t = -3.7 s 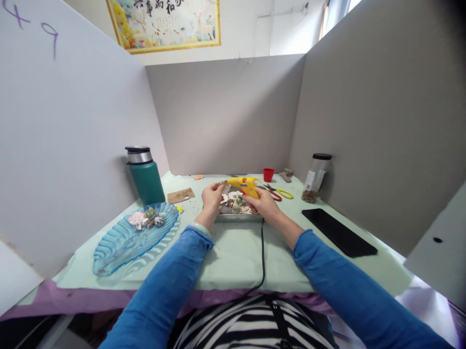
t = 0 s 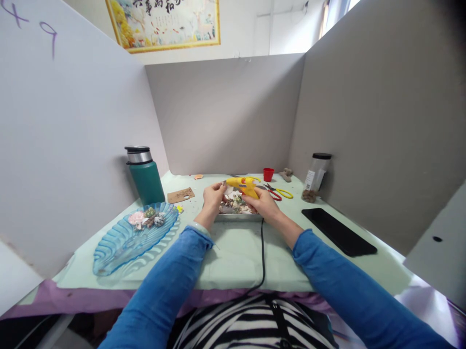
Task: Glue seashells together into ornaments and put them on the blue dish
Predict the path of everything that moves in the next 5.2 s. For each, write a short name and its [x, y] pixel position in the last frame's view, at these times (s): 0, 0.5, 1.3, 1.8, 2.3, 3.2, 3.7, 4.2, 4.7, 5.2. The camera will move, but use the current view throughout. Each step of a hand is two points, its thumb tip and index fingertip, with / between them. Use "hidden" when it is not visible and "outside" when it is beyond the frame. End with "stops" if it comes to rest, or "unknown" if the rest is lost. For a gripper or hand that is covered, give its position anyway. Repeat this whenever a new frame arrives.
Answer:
yellow hot glue gun: [245, 185] [245, 185] [246, 184] [246, 184] [246, 183] [245, 194] [241, 204] stops
red-striped white scallop shell: [228, 190] [225, 187] [227, 186] [227, 185] [228, 190] [223, 185] [232, 188] [242, 192] stops
left hand: [228, 184]/[228, 185] [226, 185]/[222, 185] [225, 185]/[222, 184] [225, 186]/[222, 185] [227, 185]/[224, 186] [222, 183]/[219, 184] [234, 184]/[229, 185] [242, 189]/[237, 188] [240, 184]/[238, 189] [239, 185]/[237, 189]
right hand: [241, 196]/[242, 196] [242, 196]/[241, 195] [243, 195]/[245, 196] [243, 195]/[246, 196] [242, 195]/[244, 196] [243, 200]/[246, 198] [245, 192]/[247, 197] [251, 185]/[249, 188] [251, 186]/[250, 190] [250, 187]/[250, 192]

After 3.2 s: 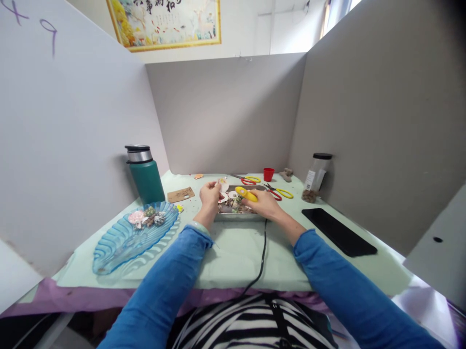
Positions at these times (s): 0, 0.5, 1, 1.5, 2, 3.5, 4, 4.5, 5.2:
yellow hot glue gun: [245, 194] [242, 203] [242, 207] stops
red-striped white scallop shell: [224, 184] [233, 188] [242, 192] stops
left hand: [223, 183]/[220, 183] [234, 184]/[229, 185] [243, 188]/[238, 188] [240, 183]/[239, 188] [240, 184]/[238, 189] [243, 189]/[240, 191] stops
right hand: [243, 199]/[247, 198] [245, 192]/[247, 197] [251, 185]/[250, 188] [251, 186]/[250, 189] [251, 187]/[250, 192] stops

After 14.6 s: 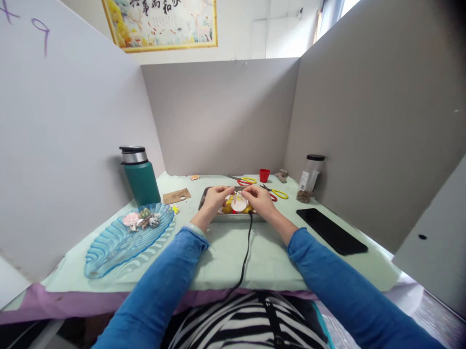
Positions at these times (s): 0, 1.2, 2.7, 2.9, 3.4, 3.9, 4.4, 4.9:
red-striped white scallop shell: [239, 203] [237, 202] [238, 201] [237, 200] [239, 196] [238, 193] [237, 188] [236, 188]
left hand: [235, 187]/[233, 194] [241, 195]/[237, 196] [238, 194]/[238, 195] stops

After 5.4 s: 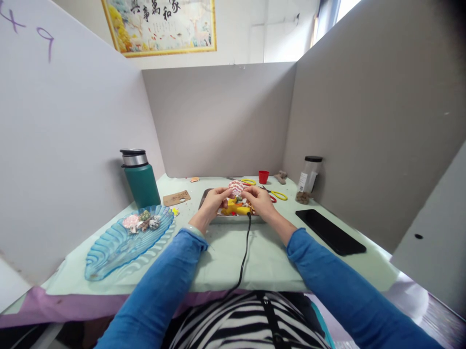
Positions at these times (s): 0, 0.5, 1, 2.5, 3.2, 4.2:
red-striped white scallop shell: [236, 188] [236, 188] [237, 188] [239, 190] [237, 199] [235, 202]

